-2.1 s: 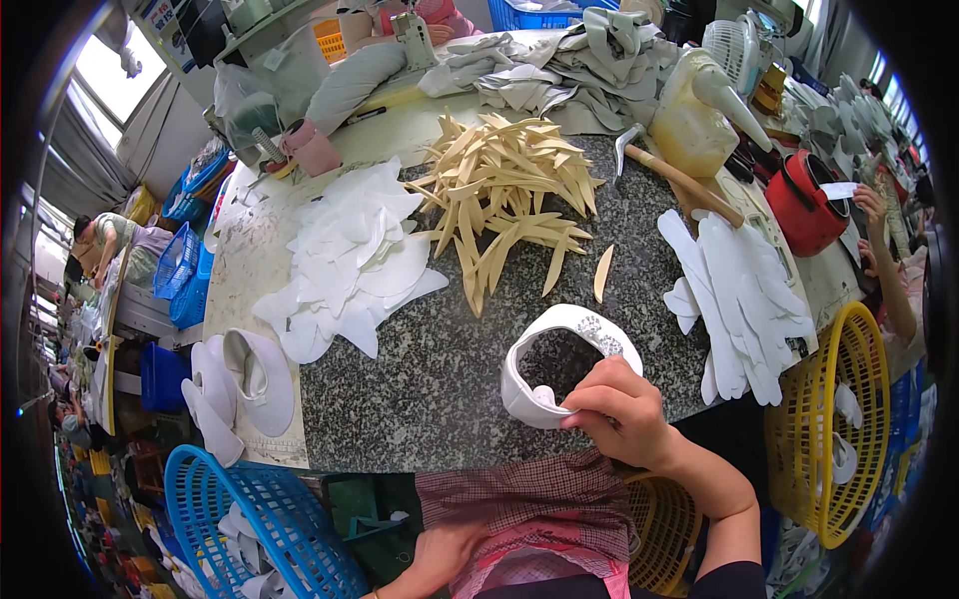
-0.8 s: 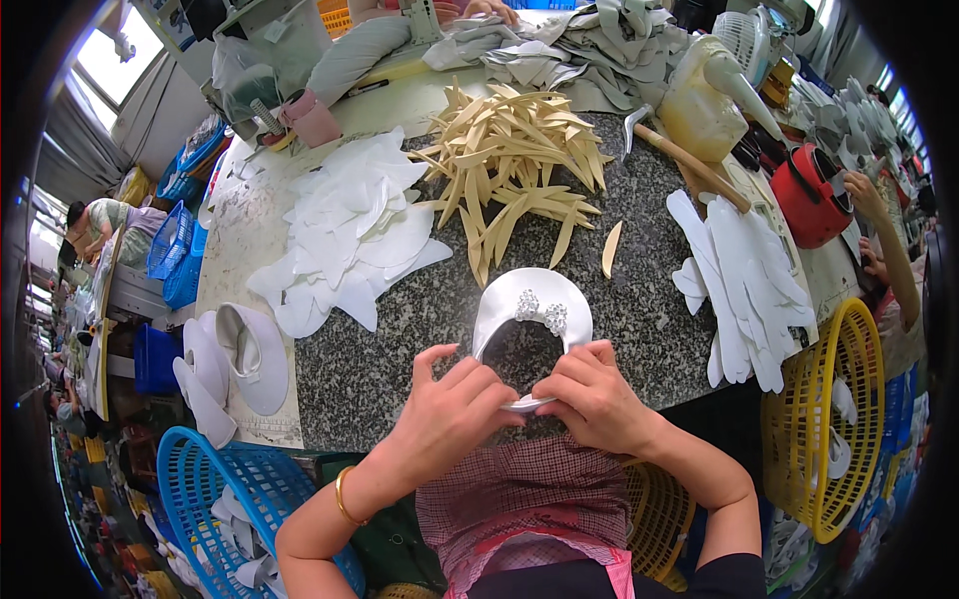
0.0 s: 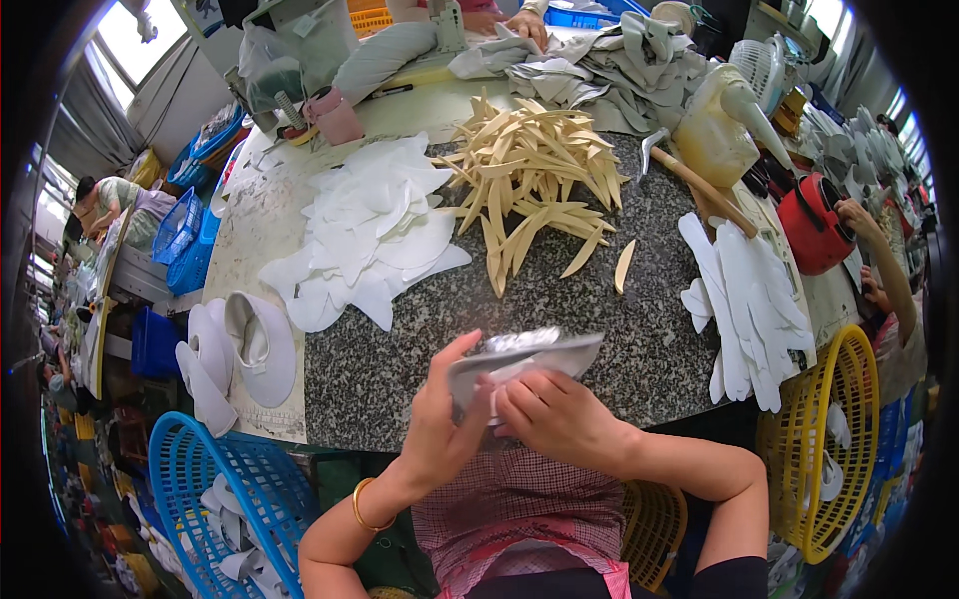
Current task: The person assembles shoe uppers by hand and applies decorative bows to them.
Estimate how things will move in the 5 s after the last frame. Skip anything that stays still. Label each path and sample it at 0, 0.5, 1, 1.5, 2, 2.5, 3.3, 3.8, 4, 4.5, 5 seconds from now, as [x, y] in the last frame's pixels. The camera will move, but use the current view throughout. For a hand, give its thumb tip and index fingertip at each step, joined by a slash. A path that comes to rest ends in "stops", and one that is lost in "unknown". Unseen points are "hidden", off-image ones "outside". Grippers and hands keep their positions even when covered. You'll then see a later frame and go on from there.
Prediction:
white shoe upper with rhinestone bow: [524, 364] [532, 420] [551, 432] [521, 406] [490, 425] [494, 407] [492, 429] [501, 436] [534, 412] [555, 382] [549, 389]
left hand: [499, 402]/[472, 341] [500, 430]/[497, 396] [499, 440]/[506, 434] [486, 449]/[445, 464] [466, 446]/[487, 417] [470, 446]/[499, 411] [468, 447]/[485, 420] [459, 462]/[482, 441] [475, 443]/[492, 418] [495, 431]/[498, 402] [492, 440]/[511, 407]
right hand: [513, 421]/[513, 396] [518, 433]/[503, 404] [546, 427]/[533, 423] [520, 448]/[480, 407] [574, 442]/[552, 429] [547, 419]/[531, 412] [522, 429]/[493, 398] [502, 439]/[484, 407] [522, 438]/[508, 388] [579, 428]/[560, 389] [574, 442]/[572, 385]

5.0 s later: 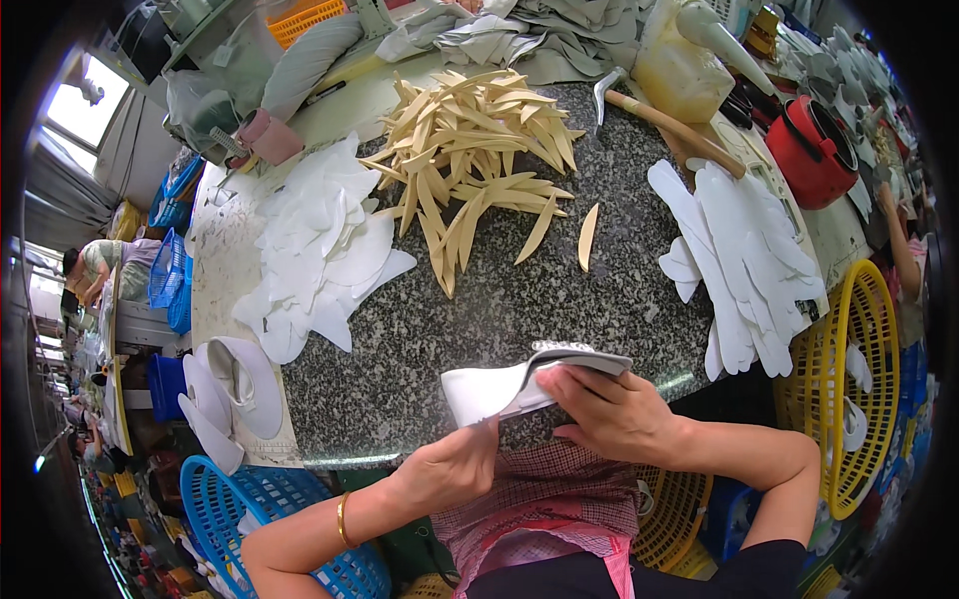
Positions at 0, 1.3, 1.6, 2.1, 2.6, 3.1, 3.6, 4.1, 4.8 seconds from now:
white shoe upper with rhinestone bow: [524, 385] [527, 357] [531, 363] [543, 358] [508, 370] [523, 376] [484, 406] [479, 399] [499, 368]
left hand: [472, 446]/[485, 409] [524, 425]/[520, 401] [521, 436]/[530, 415] [570, 445]/[577, 417] [454, 450]/[470, 426] [511, 436]/[520, 406] [442, 434]/[456, 414] [433, 352]/[407, 385] [481, 437]/[494, 418]
right hand: [561, 435]/[547, 379] [552, 407]/[558, 390] [587, 405]/[556, 387] [602, 433]/[588, 421] [589, 398]/[577, 382] [601, 421]/[572, 402] [540, 436]/[532, 437] [504, 370]/[500, 363] [553, 411]/[533, 397]

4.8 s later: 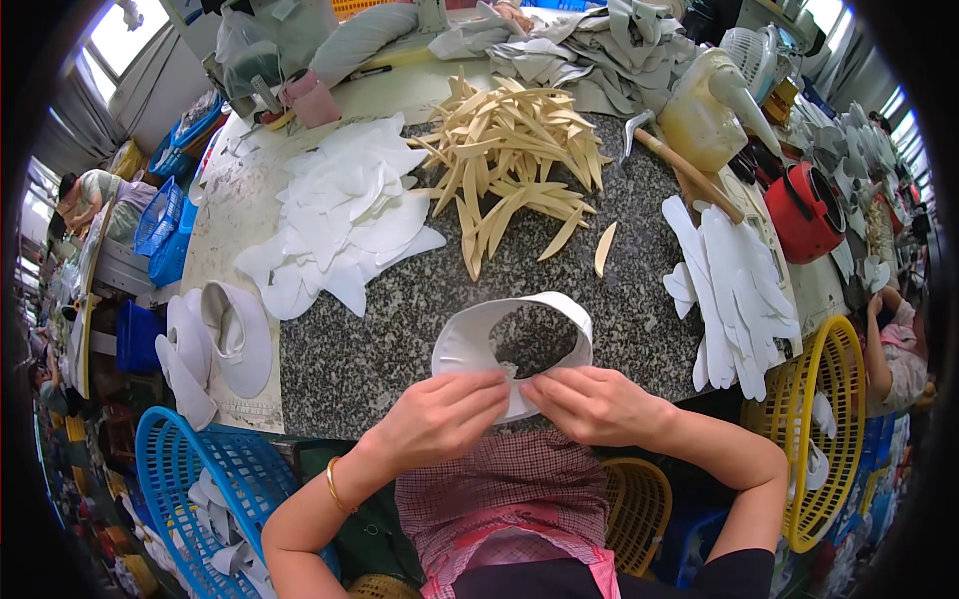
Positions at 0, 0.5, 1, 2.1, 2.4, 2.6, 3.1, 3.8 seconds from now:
white shoe upper with rhinestone bow: [511, 353] [517, 351] [524, 353] [490, 380] [494, 355] [492, 321] [459, 326] [590, 454]
left hand: [482, 419]/[500, 400] [514, 414]/[518, 390] [514, 414]/[528, 378] [450, 401]/[458, 376] [461, 327]/[447, 305] [416, 267]/[426, 240] [465, 337]/[474, 305] [519, 413]/[539, 443]
right hand: [554, 402]/[540, 384] [548, 415]/[548, 403] [560, 402]/[552, 387] [532, 409]/[527, 394] [524, 327]/[523, 333] [553, 250]/[527, 286] [522, 320]/[502, 291] [604, 543]/[618, 529]

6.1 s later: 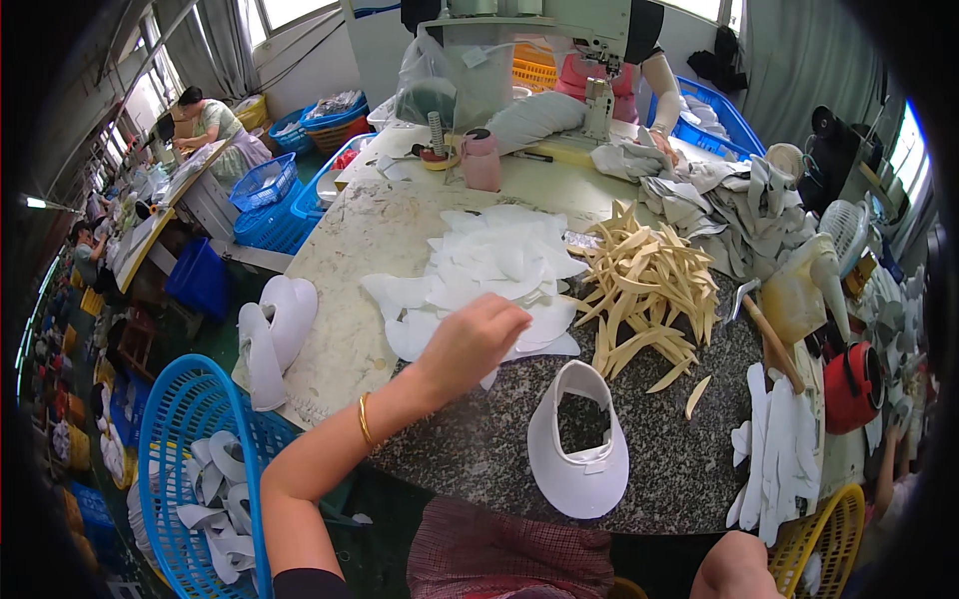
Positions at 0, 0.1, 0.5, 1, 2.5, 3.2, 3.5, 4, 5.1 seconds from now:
white shoe upper with rhinestone bow: [578, 442] [578, 442] [578, 442] [578, 442] [552, 439] [584, 480] [583, 486] [582, 466] [591, 437]
thin white crescent-shaped stiffener sheet: hidden hidden [515, 274] [523, 252] [555, 483] hidden hidden hidden hidden
left hand: [500, 335]/[501, 325] [489, 303]/[491, 297] [487, 276]/[484, 275] [464, 235]/[470, 240] [536, 484]/[522, 480] [526, 497]/[546, 443] [542, 452]/[529, 417] [544, 444]/[566, 431] [519, 381]/[547, 393]

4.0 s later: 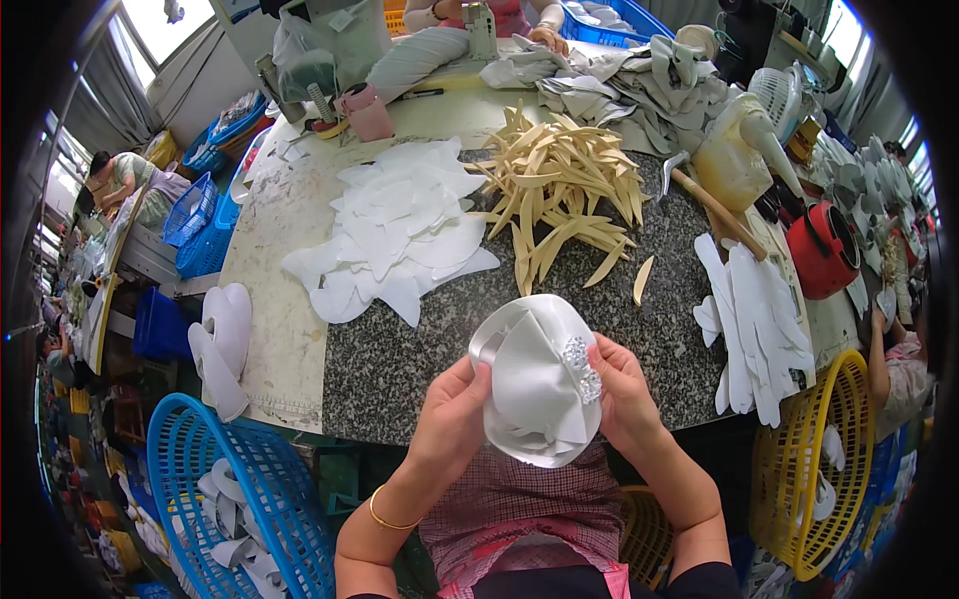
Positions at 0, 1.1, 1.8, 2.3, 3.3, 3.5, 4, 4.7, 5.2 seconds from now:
white shoe upper with rhinestone bow: [535, 380] [534, 346] [460, 342] [477, 356] [489, 342] [488, 363] [487, 398] [504, 386] [443, 312]
left hand: [485, 364]/[511, 346] [445, 304]/[479, 310] [469, 361]/[504, 325] [497, 344]/[494, 346] [411, 333]/[457, 315] [377, 355]/[428, 341] [391, 372]/[447, 376] [374, 344]/[442, 343] [384, 340]/[406, 291]
right hand: [595, 340]/[569, 335] [613, 312]/[592, 305] [517, 363]/[535, 335] [571, 322]/[576, 312] [524, 376]/[531, 347] [540, 405]/[532, 398] [518, 452]/[515, 427] [589, 407]/[573, 358] [640, 481]/[620, 466]

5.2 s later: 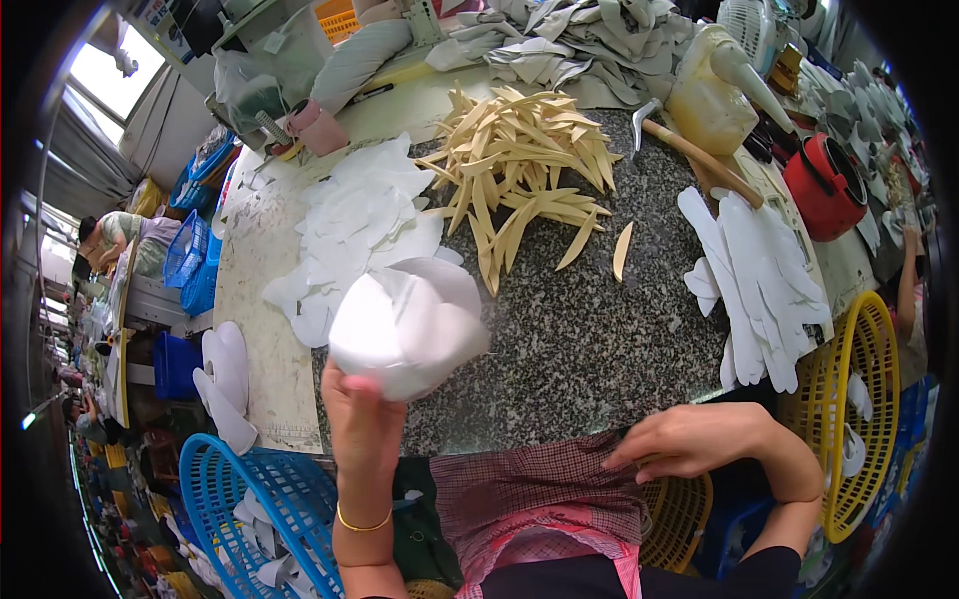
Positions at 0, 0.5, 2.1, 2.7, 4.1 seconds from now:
white shoe upper with rhinestone bow: [406, 326] [501, 336] [539, 355] [518, 362] [445, 323]
left hand: [340, 372]/[364, 313] [506, 408]/[480, 349] [498, 421]/[502, 394] [491, 427]/[498, 399] [405, 402]/[409, 353]
right hand: [638, 471]/[617, 457] [550, 336]/[541, 342] [561, 403]/[542, 366] [549, 405]/[542, 374] [702, 320]/[699, 299]

